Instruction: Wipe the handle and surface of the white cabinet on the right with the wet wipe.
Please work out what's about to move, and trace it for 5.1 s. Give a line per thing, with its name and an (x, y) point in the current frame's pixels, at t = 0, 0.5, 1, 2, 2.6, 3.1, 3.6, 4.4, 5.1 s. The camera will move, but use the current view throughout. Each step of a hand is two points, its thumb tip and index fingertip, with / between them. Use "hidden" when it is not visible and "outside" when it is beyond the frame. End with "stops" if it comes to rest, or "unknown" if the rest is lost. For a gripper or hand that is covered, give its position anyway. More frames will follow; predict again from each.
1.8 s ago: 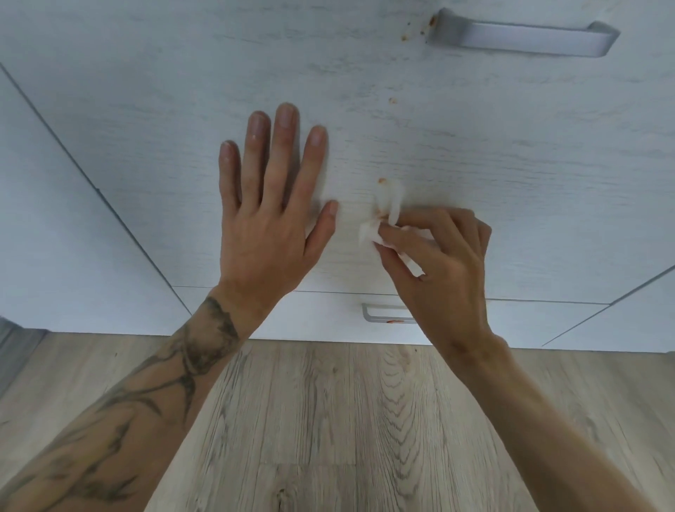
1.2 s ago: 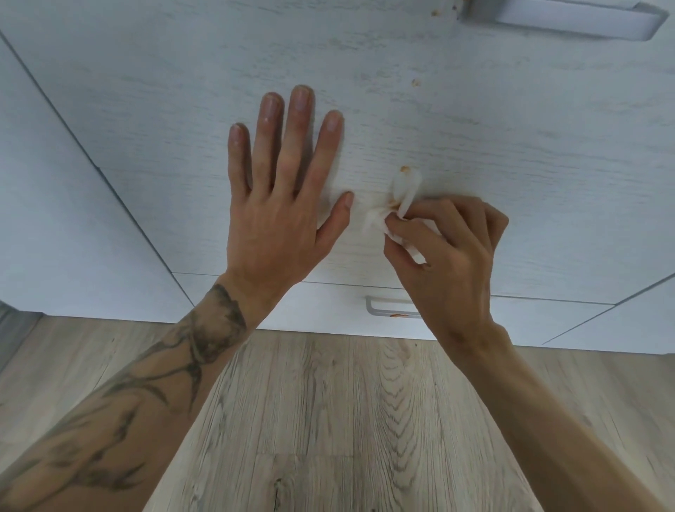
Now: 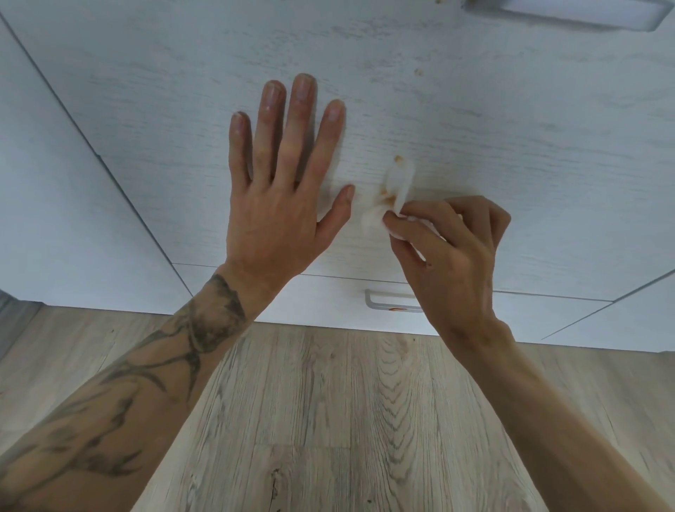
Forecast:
stained white wet wipe: (390, 200) (537, 208) (500, 211) (499, 228) (474, 218) (407, 202) (501, 262) (409, 302) (399, 300)
left hand: (340, 175)/(311, 103) (341, 174)/(308, 103) (341, 175)/(303, 103) (342, 174)/(302, 103) (344, 173)/(305, 102) (343, 173)/(304, 103) (338, 224)/(319, 163) (339, 260)/(321, 210) (339, 258)/(320, 209)
right hand: (404, 216)/(397, 219) (527, 238)/(532, 231) (488, 250)/(488, 224) (494, 262)/(496, 243) (478, 251)/(478, 229) (422, 235)/(412, 220) (495, 287)/(500, 274) (411, 320)/(410, 307) (402, 312)/(404, 302)

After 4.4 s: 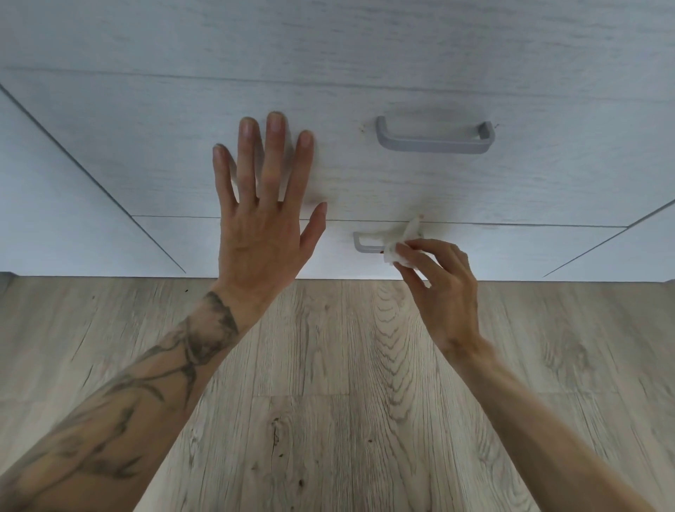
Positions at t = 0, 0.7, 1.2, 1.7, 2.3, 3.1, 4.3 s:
stained white wet wipe: (402, 243) (391, 242) (424, 237) (402, 244) (401, 245) (390, 248) hidden
right hand: (405, 262)/(404, 248) (395, 254)/(396, 244) (421, 238)/(429, 233) (402, 256)/(403, 248) (401, 257)/(405, 246) (417, 254)/(408, 251) (384, 249)/(381, 242)

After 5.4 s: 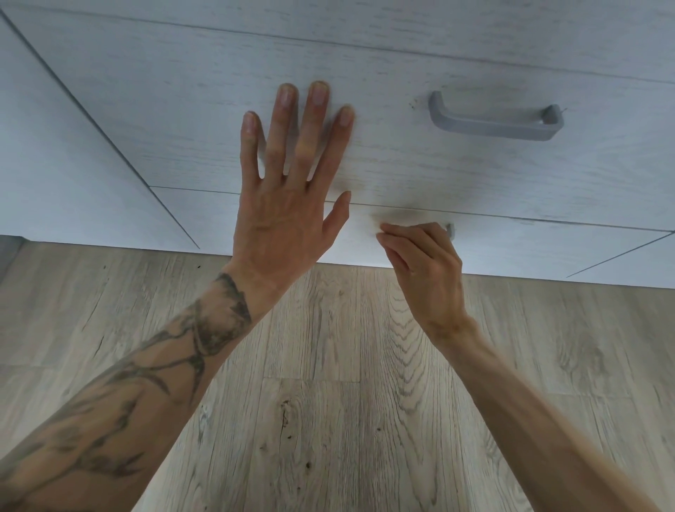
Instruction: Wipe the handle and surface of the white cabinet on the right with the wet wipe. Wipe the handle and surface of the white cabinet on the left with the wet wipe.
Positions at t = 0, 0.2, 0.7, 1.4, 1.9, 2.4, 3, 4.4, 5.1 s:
stained white wet wipe: hidden (395, 214) (483, 230) (445, 225) (455, 227) (439, 226) (410, 225) (341, 202) hidden
left hand: (344, 183)/(327, 110) (345, 184)/(328, 109) (347, 183)/(328, 107) (348, 185)/(329, 109) (350, 186)/(329, 108) (349, 187)/(328, 109) (348, 188)/(331, 110) (157, 149)/(114, 3) unknown
right hand: (390, 238)/(387, 233) (384, 234)/(378, 230) (494, 229)/(498, 226) (446, 252)/(453, 228) (463, 254)/(465, 237) (434, 250)/(445, 227) (400, 244)/(402, 232) (372, 208)/(367, 191) unknown

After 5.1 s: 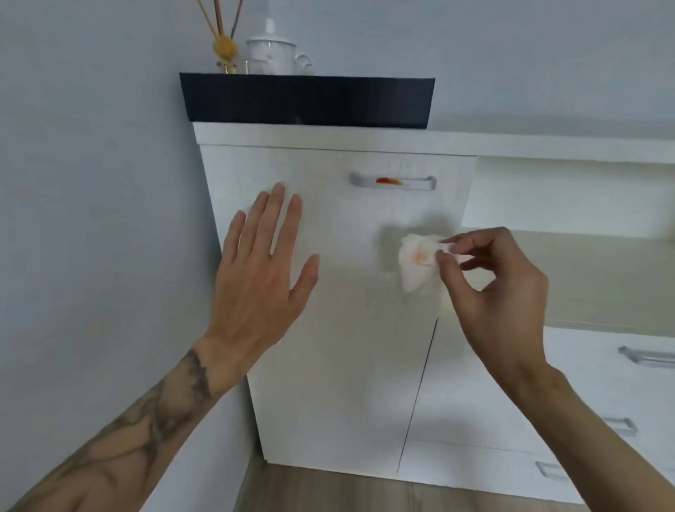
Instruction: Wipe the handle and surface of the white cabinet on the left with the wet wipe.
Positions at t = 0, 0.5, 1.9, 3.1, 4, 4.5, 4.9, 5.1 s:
stained white wet wipe: (421, 261) (411, 181) (391, 177) (419, 163) (346, 172) (354, 165) stops
left hand: (311, 251)/(287, 196) (315, 160)/(295, 106) (320, 164)/(300, 111) stops
right hand: (444, 256)/(457, 253) (435, 177)/(426, 172) (394, 179)/(401, 176) (430, 167)/(426, 168) (354, 181)/(353, 172) (355, 185)/(354, 183) stops

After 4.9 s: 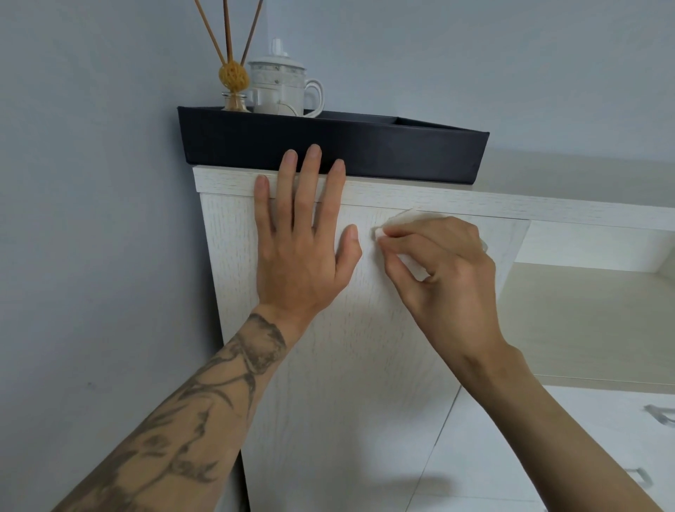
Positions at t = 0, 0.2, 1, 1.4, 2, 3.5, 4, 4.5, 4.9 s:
stained white wet wipe: (392, 225) (393, 227) (387, 227) (392, 226) (388, 224) (488, 248) (446, 241) (402, 232) (381, 229)
right hand: (392, 248)/(387, 241) (394, 251)/(389, 243) (392, 250)/(384, 238) (396, 247)/(394, 235) (390, 243)/(388, 238) (489, 267)/(492, 243) (459, 258)/(457, 240) (406, 256)/(402, 247) (387, 243)/(386, 232)

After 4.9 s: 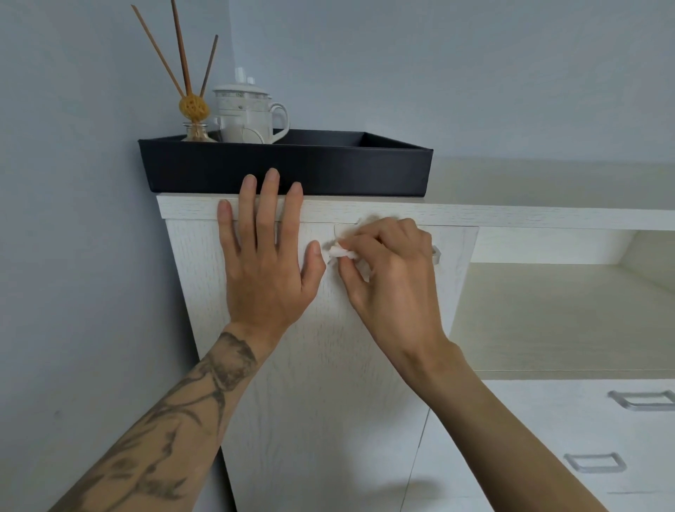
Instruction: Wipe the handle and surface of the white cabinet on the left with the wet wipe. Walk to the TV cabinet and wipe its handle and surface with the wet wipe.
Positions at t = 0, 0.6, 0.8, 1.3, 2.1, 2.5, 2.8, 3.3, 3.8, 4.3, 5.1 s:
stained white wet wipe: (342, 243) (424, 247) (455, 261) (440, 253) (395, 69) hidden hidden hidden hidden hidden hidden
left hand: (309, 233)/(284, 182) (308, 234)/(285, 182) (308, 234)/(285, 183) (305, 236)/(284, 183) (275, 111)/(243, 140) unknown
right hand: (348, 256)/(347, 245) (431, 265)/(428, 253) (470, 258)/(463, 253) (444, 272)/(436, 252) (406, 89)/(391, 71) unknown

